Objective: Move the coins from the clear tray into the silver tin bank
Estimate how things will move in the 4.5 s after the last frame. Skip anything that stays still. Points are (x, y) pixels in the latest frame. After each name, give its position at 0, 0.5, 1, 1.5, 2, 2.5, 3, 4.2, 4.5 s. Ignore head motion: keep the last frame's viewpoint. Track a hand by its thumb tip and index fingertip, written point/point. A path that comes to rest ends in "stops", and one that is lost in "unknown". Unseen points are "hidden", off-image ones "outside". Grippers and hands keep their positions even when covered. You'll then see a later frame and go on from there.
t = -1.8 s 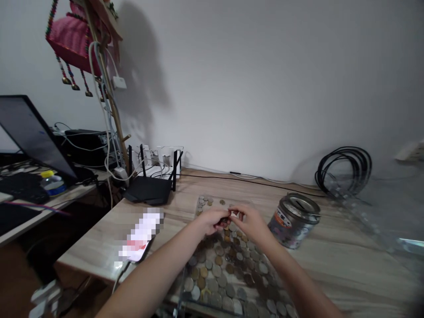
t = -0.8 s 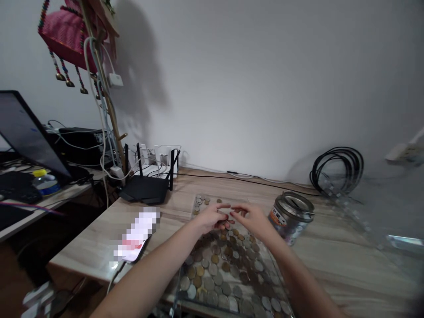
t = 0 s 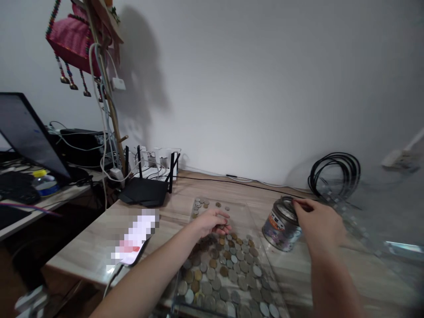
handful of coins: (220, 227) (221, 225) (220, 229) (221, 224) (223, 225) (220, 225) (211, 217) (219, 224) (218, 222)
small metal coin: hidden (227, 218) (299, 202) hidden hidden hidden hidden hidden hidden
small metal coin: hidden hidden hidden hidden hidden hidden hidden (284, 190) (296, 202)
left hand: (230, 222)/(230, 217) (231, 219)/(231, 210) (229, 227)/(231, 221) (231, 219)/(231, 212) (230, 229)/(235, 219) (227, 221)/(226, 210) (216, 213)/(220, 207) (220, 227)/(227, 214) (223, 217)/(226, 213)
right hand: (294, 201)/(294, 202) (228, 219)/(224, 220) (302, 202)/(302, 204) (234, 216)/(230, 216) (232, 229)/(228, 225) (241, 218)/(235, 218) (231, 233)/(227, 231) (285, 197)/(280, 194) (301, 204)/(299, 204)

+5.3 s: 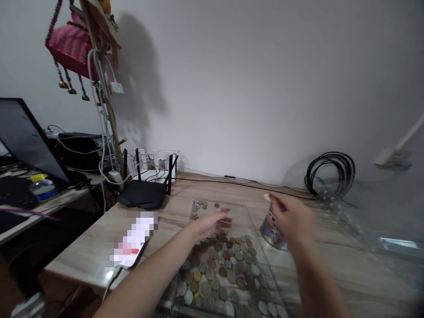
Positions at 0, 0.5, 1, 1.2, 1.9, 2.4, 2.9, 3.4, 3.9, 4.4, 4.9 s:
handful of coins: hidden hidden hidden hidden (212, 280) (214, 284) (211, 285) (212, 264) (217, 231) (219, 216) (220, 222)
small metal coin: (267, 197) (290, 201) hidden hidden hidden hidden hidden hidden hidden hidden hidden
left hand: (225, 210)/(231, 212) (207, 201)/(212, 198) (221, 243)/(220, 224) (222, 272)/(222, 242) (213, 300)/(219, 283) (212, 311)/(219, 298) (207, 304)/(214, 308) (223, 262)/(224, 263) (219, 226)/(224, 227) (233, 208)/(226, 215) (228, 210)/(226, 221)
right hand: (267, 202)/(261, 199) (293, 200)/(293, 201) unknown

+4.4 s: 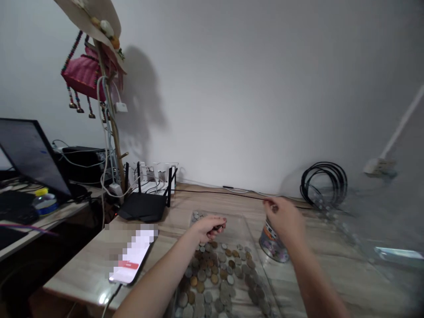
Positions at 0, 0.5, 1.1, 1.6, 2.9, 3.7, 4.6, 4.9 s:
handful of coins: (217, 228) (218, 234) (215, 236) (217, 236) (219, 238) (217, 237) stops
small metal coin: hidden (224, 227) (283, 209) hidden hidden hidden hidden hidden
small metal coin: hidden hidden hidden hidden hidden hidden (229, 226) (248, 213)
left hand: (230, 219)/(224, 227) (226, 222)/(224, 233) (232, 228)/(223, 232) (225, 221)/(224, 234) (226, 237)/(228, 232) (224, 236)/(229, 231) (218, 214)/(229, 225) (219, 214)/(230, 226)
right hand: (261, 205)/(259, 205) (225, 229)/(221, 227) (282, 209)/(282, 210) (228, 223)/(226, 227) (286, 212)/(286, 213) (268, 210)/(265, 208) (233, 226)/(230, 226) (250, 215)/(249, 216)

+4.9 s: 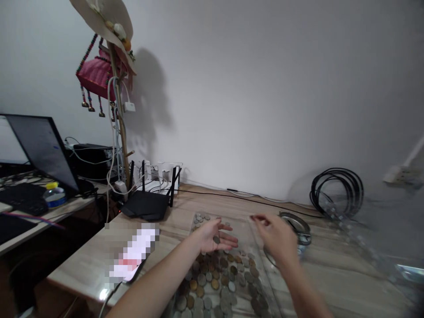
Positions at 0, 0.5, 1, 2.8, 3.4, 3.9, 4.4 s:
handful of coins: hidden hidden hidden (209, 291) (226, 304) (226, 305) (225, 288)
left hand: (222, 216)/(233, 230) (217, 212)/(229, 224) (218, 209)/(236, 221) (212, 303)/(211, 298) outside outside (234, 290)/(234, 293)
right hand: (255, 220)/(253, 220) (266, 216)/(263, 215) (251, 224)/(243, 221) outside outside unknown

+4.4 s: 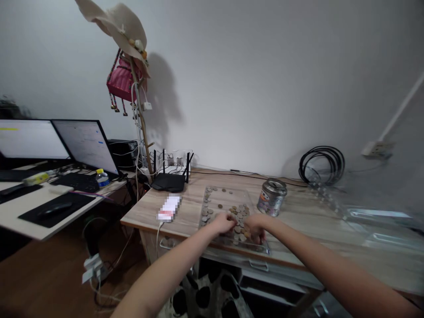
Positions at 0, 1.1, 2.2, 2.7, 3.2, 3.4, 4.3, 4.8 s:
handful of coins: (231, 222) (219, 213) (220, 216) (224, 196) (226, 197) stops
left hand: (237, 222)/(237, 223) (219, 209)/(218, 207) (219, 208)/(220, 208) (226, 191)/(227, 192) (231, 191)/(231, 195) (232, 196)/(233, 196) (234, 191)/(236, 198) (235, 191)/(236, 198)

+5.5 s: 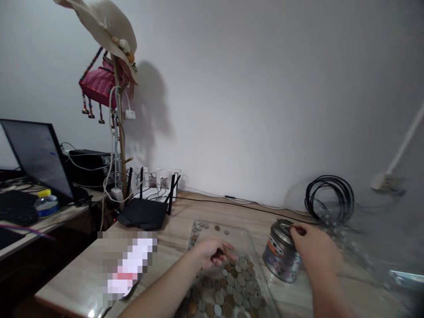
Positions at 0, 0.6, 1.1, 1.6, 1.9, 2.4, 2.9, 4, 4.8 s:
handful of coins: (218, 254) (218, 249) (218, 254) (219, 251) (217, 251) (218, 252) (218, 252) (218, 252) (213, 244)
small metal coin: hidden (225, 240) (290, 228) hidden hidden hidden hidden hidden hidden
small metal coin: hidden hidden hidden (224, 237) (255, 221) (288, 224) hidden hidden hidden
small metal coin: hidden hidden hidden hidden hidden hidden (222, 247) (292, 230) (294, 230)
left hand: (226, 250)/(232, 248) (230, 239)/(230, 240) (226, 249)/(231, 244) (231, 240)/(233, 237) (224, 242)/(228, 243) (230, 237)/(232, 241) (220, 224)/(230, 245) (227, 237)/(231, 245) (215, 230)/(224, 235)
right hand: (294, 226)/(292, 227) (225, 242)/(222, 245) (294, 228)/(293, 228) (222, 239)/(220, 246) (257, 222)/(254, 220) (290, 224)/(291, 224) (221, 246)/(220, 248) (292, 228)/(293, 233) (293, 229)/(292, 231)

